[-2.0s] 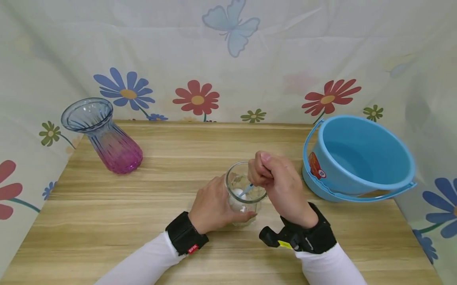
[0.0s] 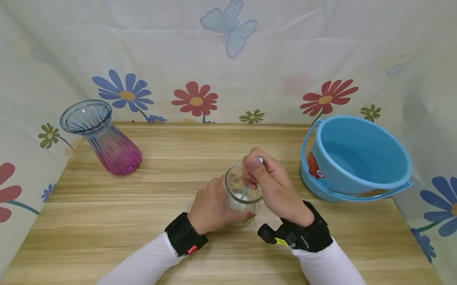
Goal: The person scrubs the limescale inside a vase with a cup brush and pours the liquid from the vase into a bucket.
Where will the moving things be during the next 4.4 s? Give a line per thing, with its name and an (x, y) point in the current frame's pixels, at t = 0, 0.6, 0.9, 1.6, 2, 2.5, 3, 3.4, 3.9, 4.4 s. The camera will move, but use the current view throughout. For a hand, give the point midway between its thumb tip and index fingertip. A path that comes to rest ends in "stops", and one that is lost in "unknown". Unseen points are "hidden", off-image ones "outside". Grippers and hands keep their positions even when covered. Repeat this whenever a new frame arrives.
cup brush with blue handle and white sponge head: (246, 188) (260, 181) (257, 185) (249, 189) (246, 193) (248, 191) (256, 187) (254, 190) (252, 191) (251, 193)
right hand: (254, 167) (286, 156) (277, 155) (253, 162) (250, 168) (255, 166) (271, 163) (257, 166) (250, 165) (249, 169)

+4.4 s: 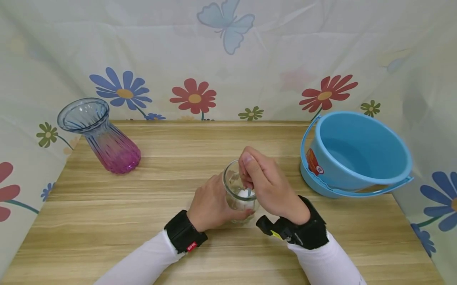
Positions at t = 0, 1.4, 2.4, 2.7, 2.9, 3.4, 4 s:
cup brush with blue handle and white sponge head: (249, 190) (254, 182) (249, 185) (249, 184) (249, 185) (251, 180) (256, 180)
right hand: (247, 166) (273, 165) (252, 163) (252, 162) (252, 163) (264, 159) (280, 167)

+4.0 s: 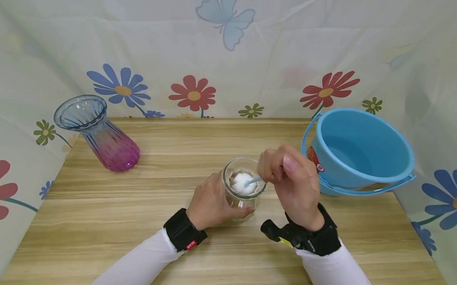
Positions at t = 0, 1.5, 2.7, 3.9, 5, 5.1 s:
cup brush with blue handle and white sponge head: (256, 180) (246, 181) (261, 178) (242, 183) (246, 179) (249, 178)
right hand: (280, 167) (252, 163) (300, 168) (251, 168) (265, 161) (270, 161)

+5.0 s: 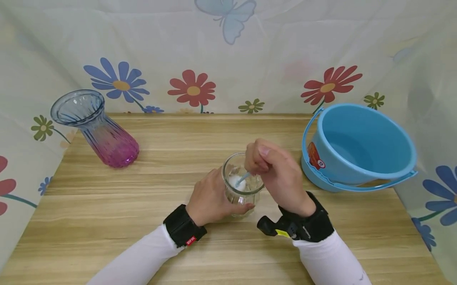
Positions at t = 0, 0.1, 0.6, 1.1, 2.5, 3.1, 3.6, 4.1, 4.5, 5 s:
cup brush with blue handle and white sponge head: (246, 176) (249, 175) (259, 175) (242, 180) (237, 184) (249, 178) (257, 172) (244, 181) (243, 182) (241, 183)
right hand: (265, 158) (271, 157) (295, 161) (261, 162) (249, 168) (270, 156) (286, 151) (257, 159) (254, 161) (250, 163)

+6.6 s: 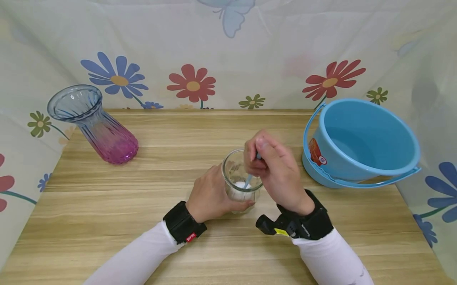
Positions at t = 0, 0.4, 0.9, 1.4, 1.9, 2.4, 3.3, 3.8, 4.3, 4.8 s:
right hand: (258, 150) (255, 156) (252, 159) (257, 154) (272, 150) (255, 154) (250, 160) (255, 157) (265, 161) (259, 164)

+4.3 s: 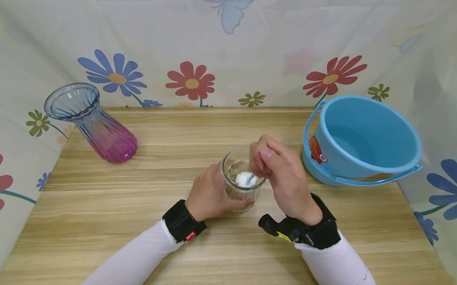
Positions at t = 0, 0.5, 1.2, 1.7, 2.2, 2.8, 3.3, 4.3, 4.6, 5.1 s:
right hand: (264, 160) (258, 163) (254, 157) (253, 156) (261, 155) (272, 156) (261, 152) (263, 151) (272, 152) (258, 158)

